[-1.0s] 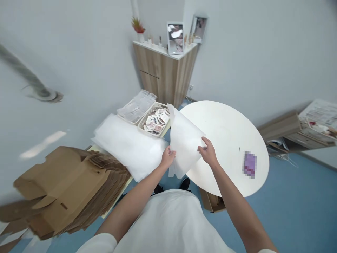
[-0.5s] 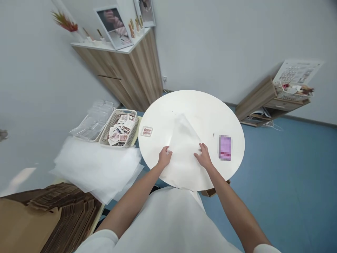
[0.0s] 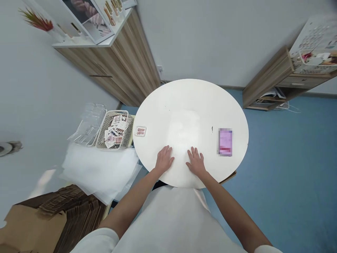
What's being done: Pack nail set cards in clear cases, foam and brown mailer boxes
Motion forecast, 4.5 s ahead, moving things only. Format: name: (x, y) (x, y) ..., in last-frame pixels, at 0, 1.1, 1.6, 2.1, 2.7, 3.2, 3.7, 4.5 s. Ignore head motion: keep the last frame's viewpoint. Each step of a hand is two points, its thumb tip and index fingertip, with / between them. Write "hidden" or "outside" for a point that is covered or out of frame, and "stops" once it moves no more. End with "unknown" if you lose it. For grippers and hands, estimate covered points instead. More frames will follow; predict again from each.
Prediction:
white foam sheet: (183, 146) (182, 144) (182, 144) (182, 144) (182, 144) (182, 144) (180, 146) (181, 139)
clear case with nail set card: (141, 131) (141, 131) (143, 134) (173, 145) (181, 153) (181, 154) (181, 154) hidden
left hand: (172, 157)/(172, 148) (137, 142)/(133, 132) (140, 143)/(139, 134) (165, 158)/(169, 149) (176, 167)/(178, 158) (170, 176)/(172, 166) (165, 166)/(166, 167) (165, 152)/(165, 146)
right hand: (188, 162)/(188, 151) (142, 149)/(147, 139) (141, 144)/(147, 135) (176, 158)/(176, 150) (186, 166)/(185, 157) (182, 176)/(181, 173) (180, 183)/(184, 169) (193, 159)/(194, 155)

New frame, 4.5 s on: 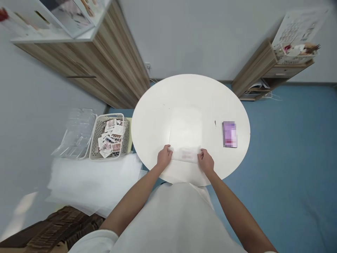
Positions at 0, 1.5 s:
white foam sheet: (186, 137) (181, 147)
left hand: (172, 153)/(171, 147) (180, 168)/(181, 166)
right hand: (201, 156)/(201, 151) (187, 169)/(188, 167)

